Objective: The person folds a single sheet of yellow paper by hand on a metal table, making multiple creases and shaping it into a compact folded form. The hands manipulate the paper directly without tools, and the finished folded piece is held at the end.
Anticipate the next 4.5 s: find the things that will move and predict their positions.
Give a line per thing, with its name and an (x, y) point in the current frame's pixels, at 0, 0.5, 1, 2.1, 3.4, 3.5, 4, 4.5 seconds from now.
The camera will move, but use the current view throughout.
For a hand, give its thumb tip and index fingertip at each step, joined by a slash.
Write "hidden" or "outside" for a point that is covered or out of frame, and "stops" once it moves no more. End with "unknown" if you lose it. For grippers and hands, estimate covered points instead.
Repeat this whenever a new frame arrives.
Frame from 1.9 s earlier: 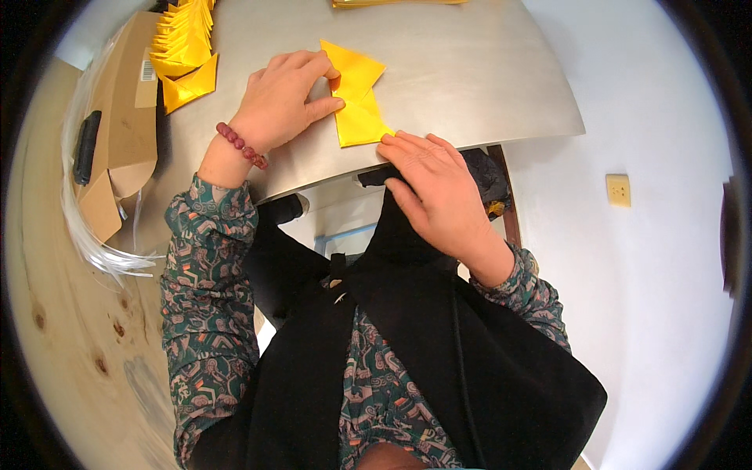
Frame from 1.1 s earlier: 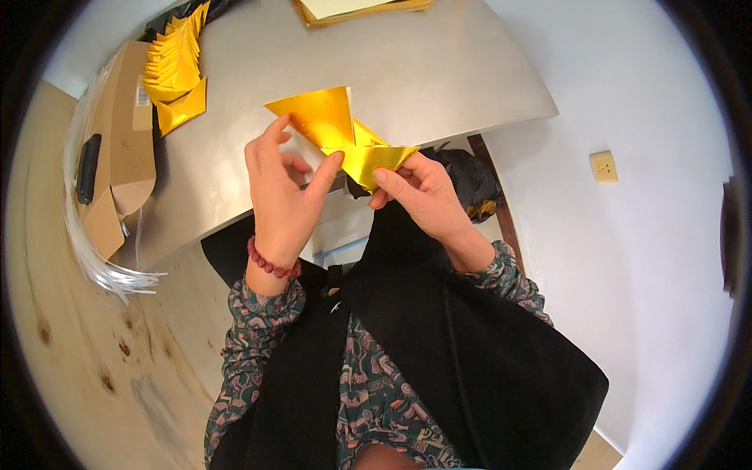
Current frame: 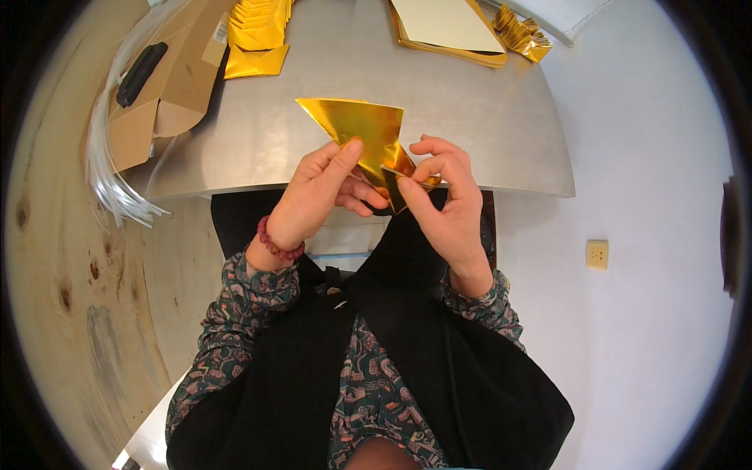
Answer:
folded gold foil paper: (371, 147) (370, 148) (352, 151) (355, 164) (357, 172) stops
left hand: (351, 141)/(374, 156) (350, 149)/(374, 161) (343, 158)/(362, 156) (362, 178)/(368, 172) (365, 186)/(371, 181) stops
right hand: (401, 182)/(415, 179) (399, 187)/(402, 181) (415, 168)/(431, 133) (399, 177)/(399, 177) (420, 169)/(413, 169) (421, 169)/(414, 169) (428, 168)/(419, 167) (431, 166)/(419, 167)

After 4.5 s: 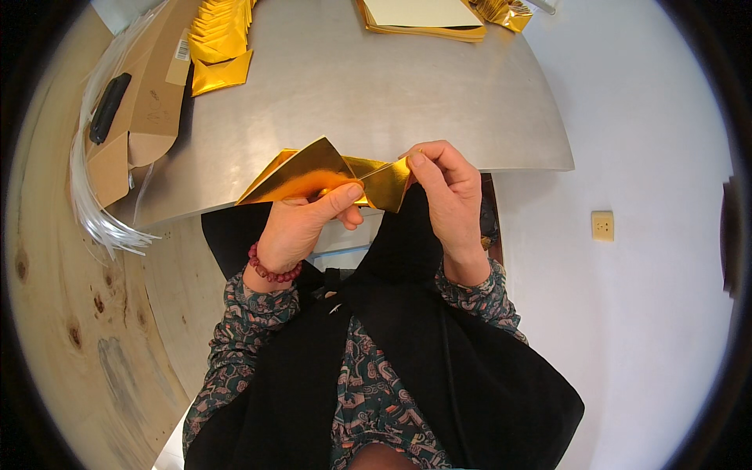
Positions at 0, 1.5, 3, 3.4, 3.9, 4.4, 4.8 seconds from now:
folded gold foil paper: (338, 175) (332, 164) (337, 176) (338, 160) (349, 144) (350, 158) (354, 163)
left hand: (350, 188)/(356, 183) (336, 172)/(346, 169) (345, 185)/(351, 187) (327, 150)/(335, 118) (323, 162)/(337, 137) (339, 212)/(346, 163) (345, 218)/(351, 179)
right hand: (413, 154)/(401, 158) (385, 187)/(392, 194) (410, 166)/(410, 174) (415, 161)/(415, 134) (378, 204)/(359, 163) (381, 195)/(366, 163) (387, 200)/(376, 166)

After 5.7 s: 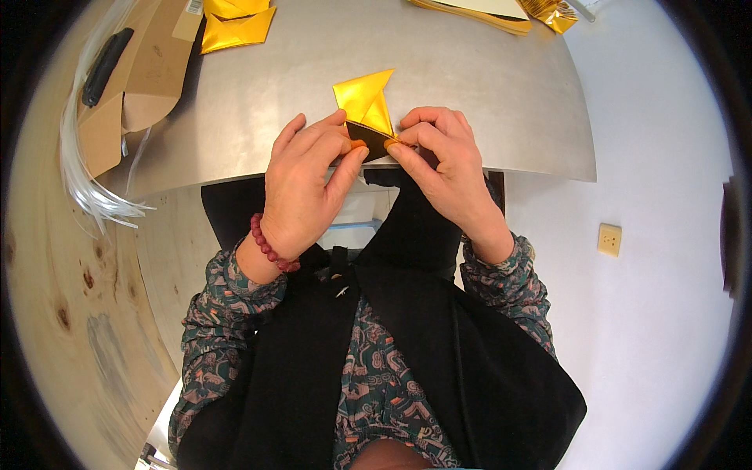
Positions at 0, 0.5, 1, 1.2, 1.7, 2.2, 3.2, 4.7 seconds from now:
folded gold foil paper: (368, 117) (375, 119) (377, 122) (379, 77) outside (381, 22) (382, 30) (381, 36)
left hand: (362, 157)/(351, 154) (367, 148)/(351, 138) (371, 132)/(359, 83) (388, 94)/(374, 60) (387, 2)/outside (385, 30)/(384, 14) (386, 36)/(386, 28) (385, 42)/(385, 34)
right hand: (396, 155)/(406, 147) (395, 144)/(414, 142) (399, 145)/(417, 143) (415, 105)/(428, 79) (415, 4)/(403, 3) (417, 23)/(408, 25) (412, 26)/(407, 33) (415, 20)/(406, 35)

